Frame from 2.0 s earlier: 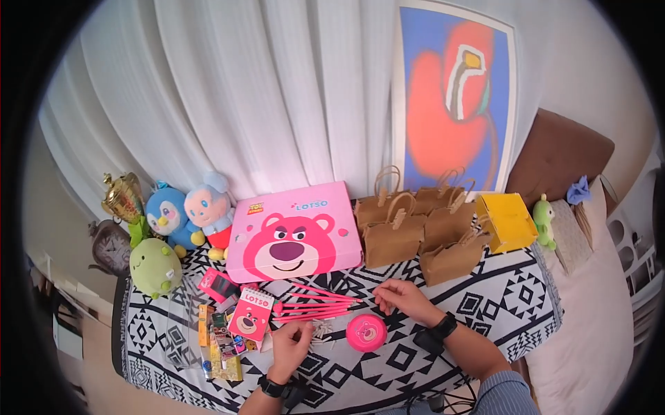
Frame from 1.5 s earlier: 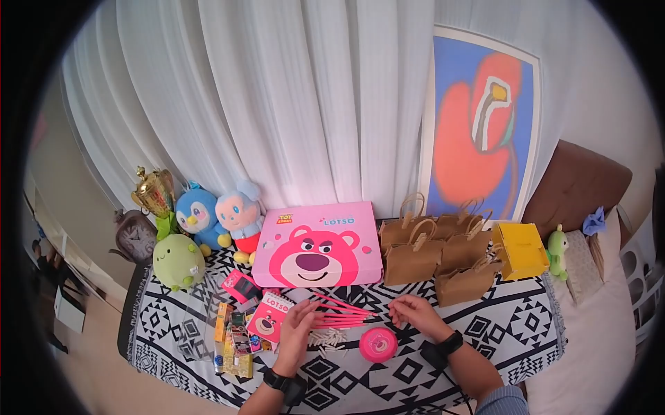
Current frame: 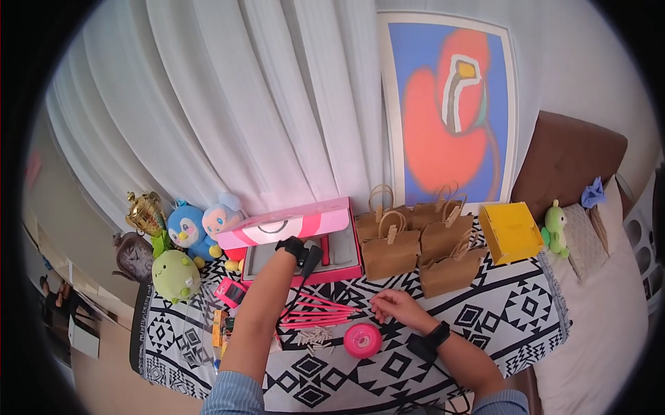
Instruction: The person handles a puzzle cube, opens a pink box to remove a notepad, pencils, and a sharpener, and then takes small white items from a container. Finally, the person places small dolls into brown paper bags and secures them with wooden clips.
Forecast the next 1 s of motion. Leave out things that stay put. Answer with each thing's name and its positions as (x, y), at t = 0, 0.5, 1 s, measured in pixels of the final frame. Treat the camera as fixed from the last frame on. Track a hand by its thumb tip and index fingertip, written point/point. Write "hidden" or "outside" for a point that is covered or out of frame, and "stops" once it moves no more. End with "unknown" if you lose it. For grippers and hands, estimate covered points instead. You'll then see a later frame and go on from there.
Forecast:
left hand: (325, 217)/(328, 205) (324, 226)/(327, 215) (330, 233)/(333, 221)

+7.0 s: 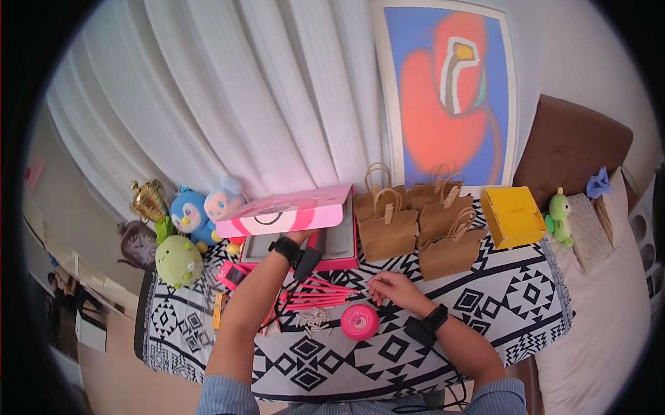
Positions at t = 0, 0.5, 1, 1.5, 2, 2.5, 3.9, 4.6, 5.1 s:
thick pink pen: hidden (306, 265) (310, 259) (284, 319) (269, 343) (275, 331) (270, 336) stops
brown paper bag: (450, 255) (450, 255) (450, 255) (450, 255) (450, 255) (450, 255) (450, 255) (450, 263) (348, 289)
wooden clip: (459, 231) (459, 231) (459, 231) (459, 231) (459, 231) (459, 231) (459, 231) (480, 247) (370, 281)
right hand: (374, 284)/(368, 287) (374, 283)/(368, 286) (374, 283)/(369, 286) (373, 284)/(369, 286) (375, 282)/(370, 284) (376, 281)/(370, 284) (473, 236)/(473, 231) (491, 240)/(493, 234) (387, 276)/(387, 272)

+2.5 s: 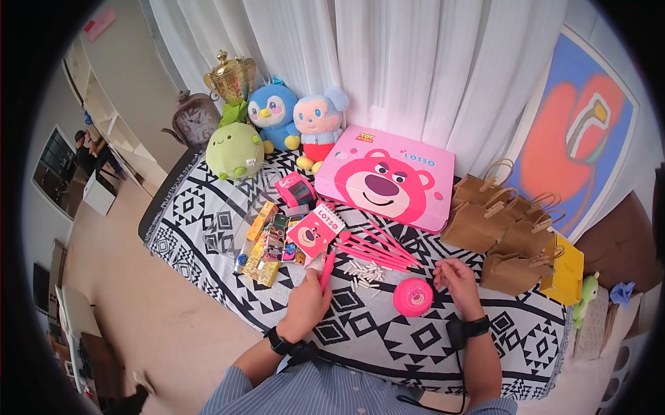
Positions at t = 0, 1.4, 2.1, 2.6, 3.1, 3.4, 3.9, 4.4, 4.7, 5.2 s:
thick pink pen: (326, 272) (336, 285) stops
brown paper bag: (513, 274) (513, 274) (520, 285) (422, 261) (378, 232) (380, 237) (380, 239) (380, 240) (358, 228) (357, 217)
wooden clip: (538, 260) (538, 260) (559, 286) (473, 269) (512, 290) (519, 305) hidden hidden hidden (523, 334)
left hand: (330, 288)/(317, 279) (371, 298)/(361, 302) (406, 335)/(412, 295) (406, 265)/(406, 239) (351, 225)/(372, 220) (357, 227)/(378, 223) unknown
right hand: (445, 265)/(438, 265) (550, 273)/(551, 268) (572, 286)/(574, 282) (489, 271)/(490, 268) (523, 292)/(519, 289) (531, 306)/(524, 303) (528, 309)/(524, 312) (518, 327)/(529, 324) (514, 314)/(529, 309) (498, 292)/(503, 287)

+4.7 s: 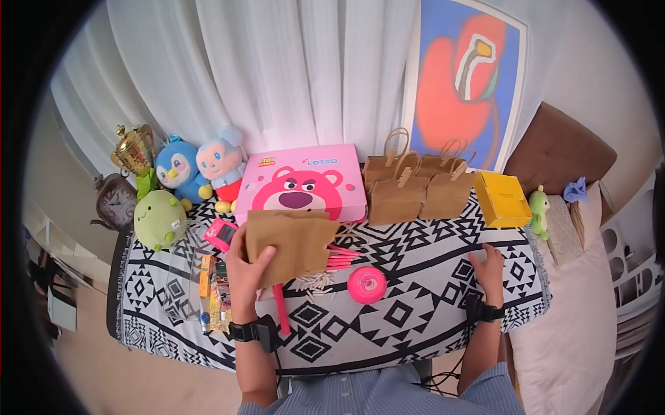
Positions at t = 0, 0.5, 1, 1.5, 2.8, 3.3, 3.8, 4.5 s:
brown paper bag: (289, 246) (282, 237) (285, 246) (280, 242) (320, 244) (331, 255) (228, 241) (250, 275)
beige plush toy with gold clasp: hidden hidden hidden hidden hidden hidden (352, 216) (330, 248)
left hand: (274, 250)/(254, 225) (287, 261)/(254, 217) (290, 270)/(260, 226) (286, 269)/(247, 219) (305, 269)/(271, 217) (320, 280)/(289, 225) (183, 256)/(187, 239) (195, 272)/(212, 252)
right hand: (472, 257)/(484, 246) (444, 245)/(447, 239) (428, 371)/(466, 367) (438, 413)/(460, 361) (347, 271)/(335, 243) (356, 265)/(339, 235) (367, 223)/(357, 213) (349, 242)/(346, 233)

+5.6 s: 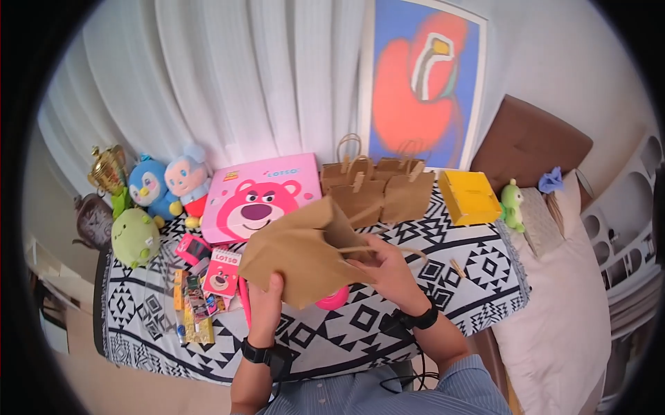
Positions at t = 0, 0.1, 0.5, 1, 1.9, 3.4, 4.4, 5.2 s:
brown paper bag: (303, 254) (330, 261) (491, 248) (501, 264) stops
beige plush toy with gold clasp: hidden hidden (293, 264) (282, 241) (373, 265) (367, 272) stops
brown paper bag: (356, 203) (356, 203) (356, 203) (356, 203) (356, 203) (323, 209) (255, 220) (293, 225)
wooden clip: (359, 182) (359, 182) (359, 182) (359, 182) (359, 182) (368, 181) (345, 200) hidden
left hand: (273, 277)/(267, 251) (297, 287)/(280, 247) (286, 274)/(264, 245) (276, 245)/(266, 237) (369, 292)/(359, 269) (302, 254)/(290, 233) (233, 226)/(217, 210) (266, 235)/(248, 211)
right hand: (346, 265)/(348, 233) (379, 259)/(377, 253) (508, 270)/(503, 265) (522, 292)/(518, 292) (378, 261)/(383, 246) (375, 172)/(375, 166) (358, 184)/(350, 188) (317, 245)/(310, 217)

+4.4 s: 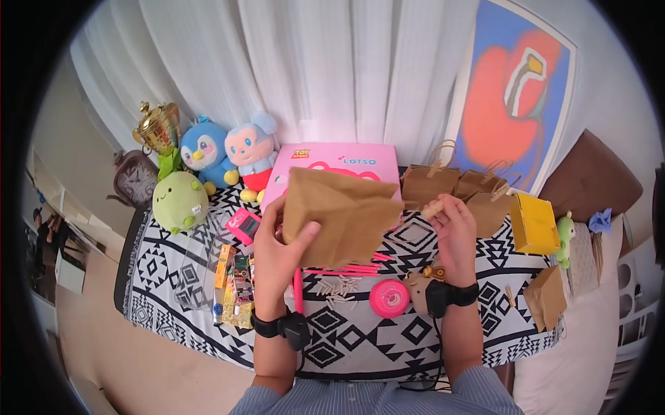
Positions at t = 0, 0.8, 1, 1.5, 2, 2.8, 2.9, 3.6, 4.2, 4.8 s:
brown paper bag: (341, 218) (380, 230) (406, 257) (386, 239) (366, 209) (539, 269) (548, 271) (550, 276) stops
left hand: (316, 223)/(294, 197) (351, 238)/(332, 205) (373, 254)/(360, 220) (346, 225)/(346, 215) (317, 210)/(329, 205) (433, 297)/(417, 258) (428, 291)/(412, 256) (405, 267)/(398, 248) (390, 259)/(388, 245) (388, 259)/(387, 245)
right hand: (451, 197)/(442, 198) (399, 254)/(397, 223) (414, 257)/(406, 229) (418, 264)/(426, 229) (465, 290)/(471, 274) (547, 274)/(538, 278) (555, 271)/(546, 277) (516, 306)/(526, 301) (492, 291)/(507, 275) (508, 206)/(507, 194)

